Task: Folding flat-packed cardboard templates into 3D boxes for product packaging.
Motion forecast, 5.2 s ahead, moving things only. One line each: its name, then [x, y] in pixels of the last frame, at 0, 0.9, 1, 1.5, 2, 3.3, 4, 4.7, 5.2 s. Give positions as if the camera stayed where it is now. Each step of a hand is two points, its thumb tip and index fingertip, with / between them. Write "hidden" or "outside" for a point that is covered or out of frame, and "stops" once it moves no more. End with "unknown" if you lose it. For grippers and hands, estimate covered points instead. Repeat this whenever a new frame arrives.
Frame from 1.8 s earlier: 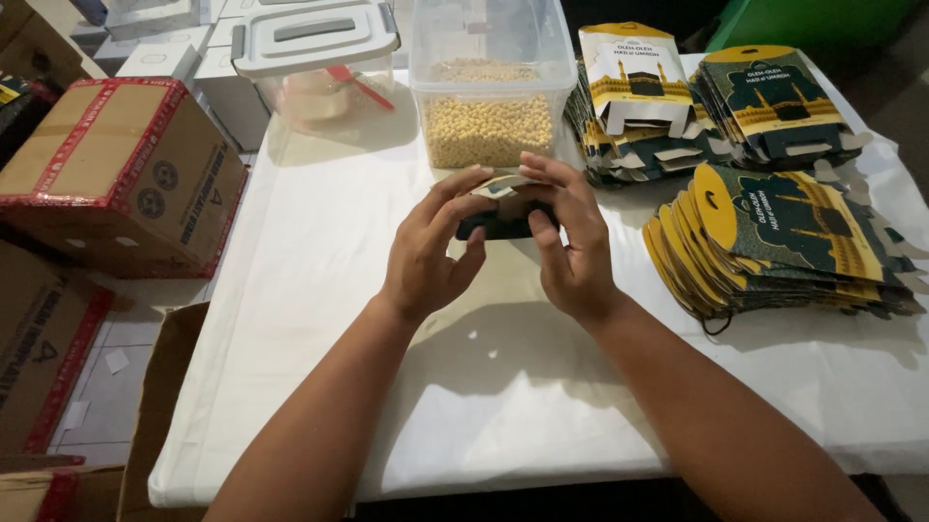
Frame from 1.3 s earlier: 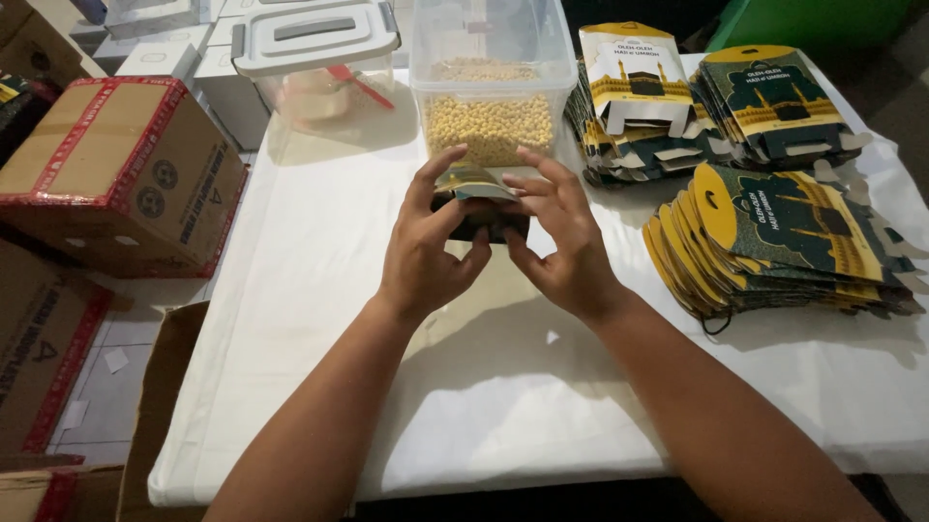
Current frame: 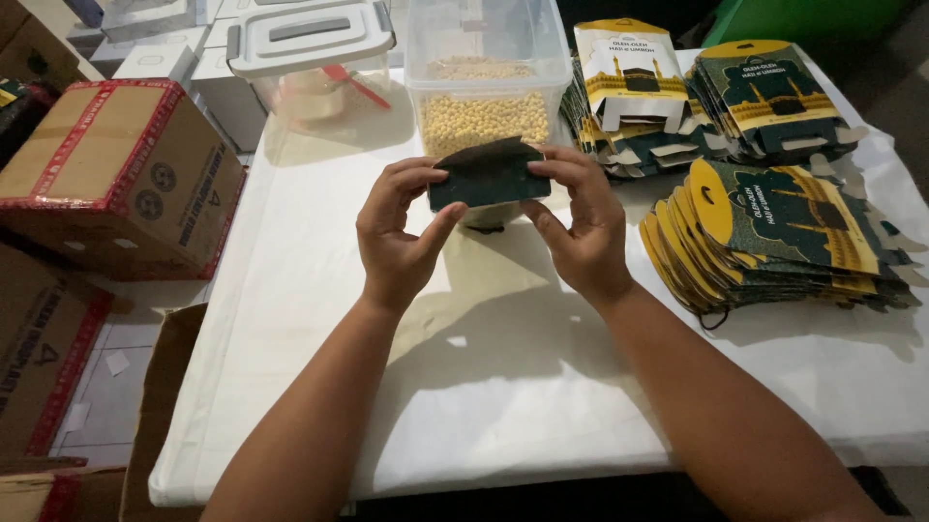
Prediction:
green and yellow cardboard gift box: [489, 181] [483, 195] [480, 199] [511, 224] [507, 214] [498, 209] [496, 216] [505, 210] [497, 143]
left hand: [464, 205]/[442, 177] [494, 265]/[454, 169] [520, 266]/[469, 187] [530, 278]/[502, 239] [522, 262]/[493, 225] [486, 236]/[428, 142] [506, 253]/[476, 207] [491, 235]/[477, 179] [430, 176]/[421, 151]
right hand: [526, 201]/[533, 169] [499, 279]/[514, 210] [516, 288]/[505, 225] [560, 248]/[543, 187] [509, 228]/[531, 161] [509, 235]/[527, 172] [500, 254]/[521, 201] [501, 237]/[556, 168] [522, 201]/[573, 146]

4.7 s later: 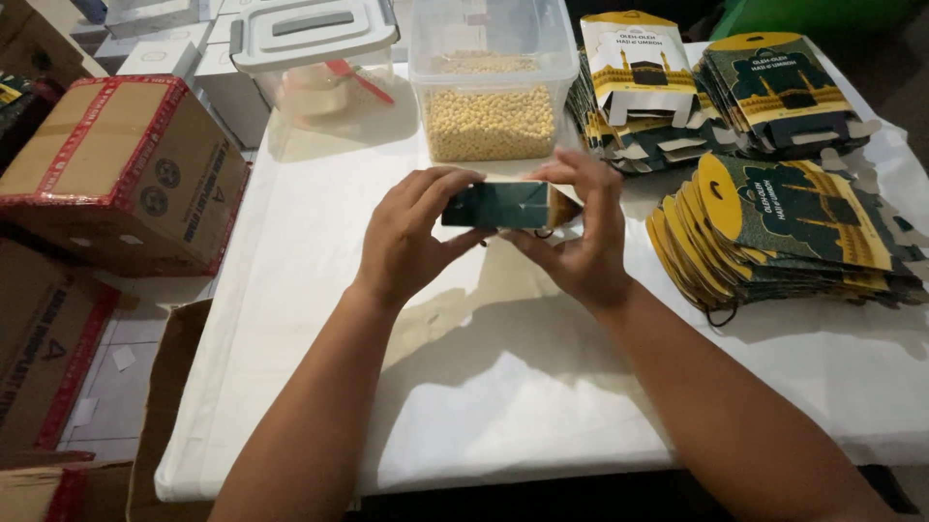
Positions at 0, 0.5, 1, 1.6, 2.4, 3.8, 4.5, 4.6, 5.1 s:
green and yellow cardboard gift box: [508, 206] [500, 138] [498, 182] [484, 204] [484, 203] [484, 213] [483, 215] [485, 214] [484, 225]
left hand: [494, 231]/[480, 175] [433, 172]/[423, 147] [486, 217]/[403, 128] [497, 245]/[431, 139] [516, 249]/[453, 142] [433, 207]/[456, 160] [434, 208]/[439, 178] [432, 204]/[435, 179] [477, 217]/[438, 216]
right hand: [504, 233]/[560, 164] [525, 197]/[577, 140] [530, 190]/[563, 142] [540, 194]/[532, 188] [537, 229]/[530, 197] [501, 232]/[509, 213] [513, 216]/[555, 187] [517, 217]/[565, 183] [506, 231]/[540, 215]

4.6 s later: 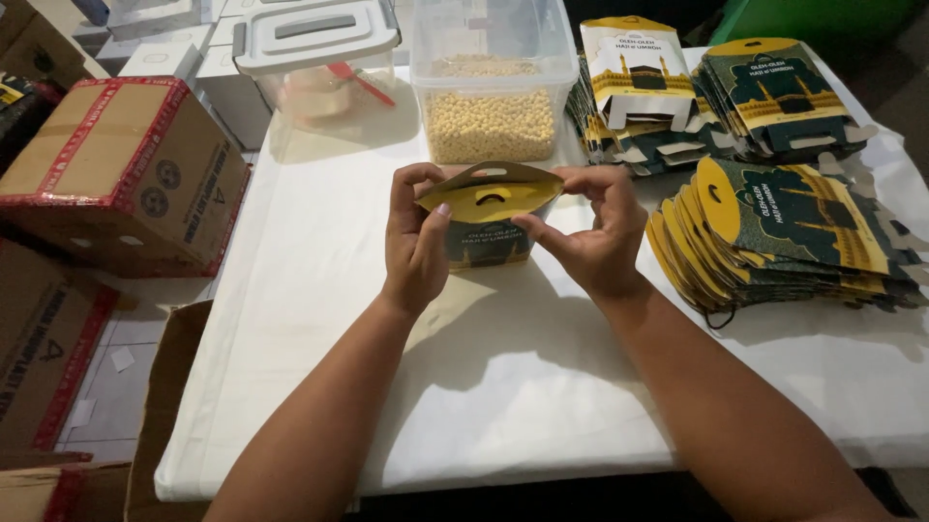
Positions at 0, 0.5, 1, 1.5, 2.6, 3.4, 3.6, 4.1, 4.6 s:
green and yellow cardboard gift box: [489, 216] [488, 227] [485, 223] [496, 228] [258, 232] hidden hidden hidden hidden
left hand: [437, 205]/[440, 181] [481, 219]/[443, 218] [494, 221]/[450, 227] [489, 224]/[458, 227] [248, 282]/[185, 250] [172, 277]/[154, 253] [307, 214]/[272, 176] [471, 240]/[458, 204] [474, 238]/[465, 207]
right hand: [521, 220]/[569, 186] [510, 233]/[544, 217] [469, 236]/[471, 201] [518, 227]/[532, 210] [478, 305]/[463, 225] [480, 302]/[469, 238] [474, 288]/[475, 220] [607, 204]/[625, 194] [819, 309]/[842, 255]

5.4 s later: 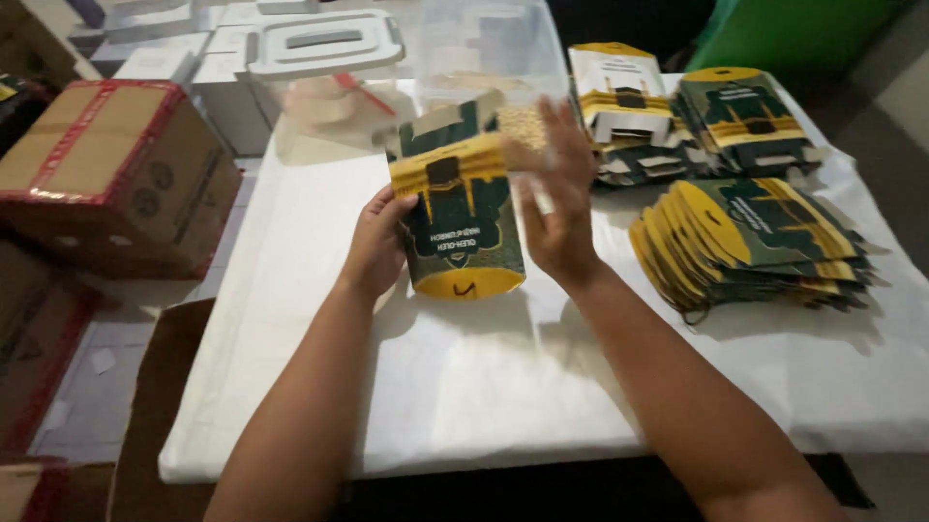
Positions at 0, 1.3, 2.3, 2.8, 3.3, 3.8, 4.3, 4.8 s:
green and yellow cardboard gift box: [456, 203] [459, 194] [488, 209] [479, 213] [489, 216] [486, 218] [490, 218] [511, 198]
left hand: [420, 197]/[425, 183] [500, 252]/[407, 144] [470, 213]/[468, 196] [482, 242]/[488, 189] [485, 251]/[456, 201] [484, 262]/[475, 241] [444, 231]/[401, 150] [494, 243]/[472, 191]
right hand: [518, 169]/[498, 141] [515, 266]/[498, 169] [537, 202]/[522, 180] [509, 242]/[534, 195] [487, 253]/[493, 223] [487, 251]/[492, 234] [483, 260]/[531, 221] [546, 203]/[548, 176]

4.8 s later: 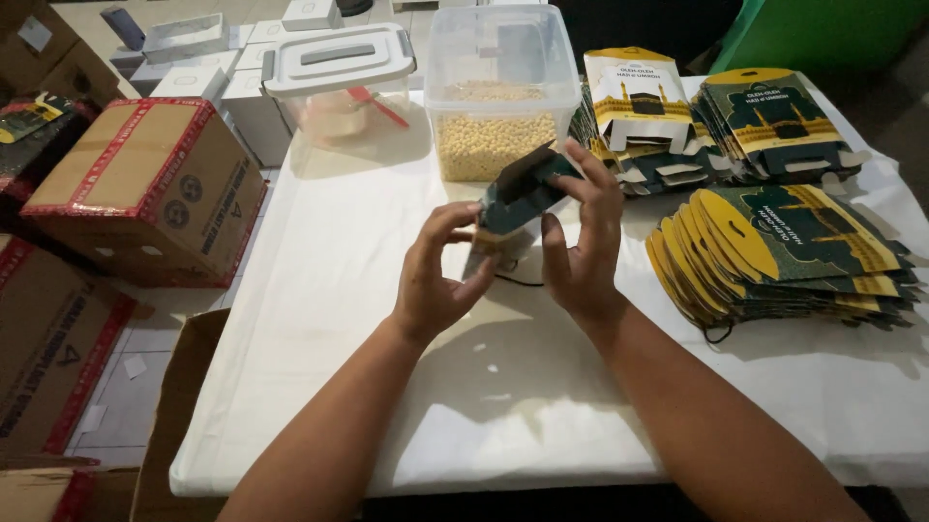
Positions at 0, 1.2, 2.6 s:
green and yellow cardboard gift box: [515, 210] [492, 217] [491, 218]
left hand: [500, 257]/[475, 204] [498, 268]/[494, 251] [475, 233]/[445, 211]
right hand: [551, 216]/[552, 188] [501, 257]/[496, 245] [561, 237]/[549, 206]

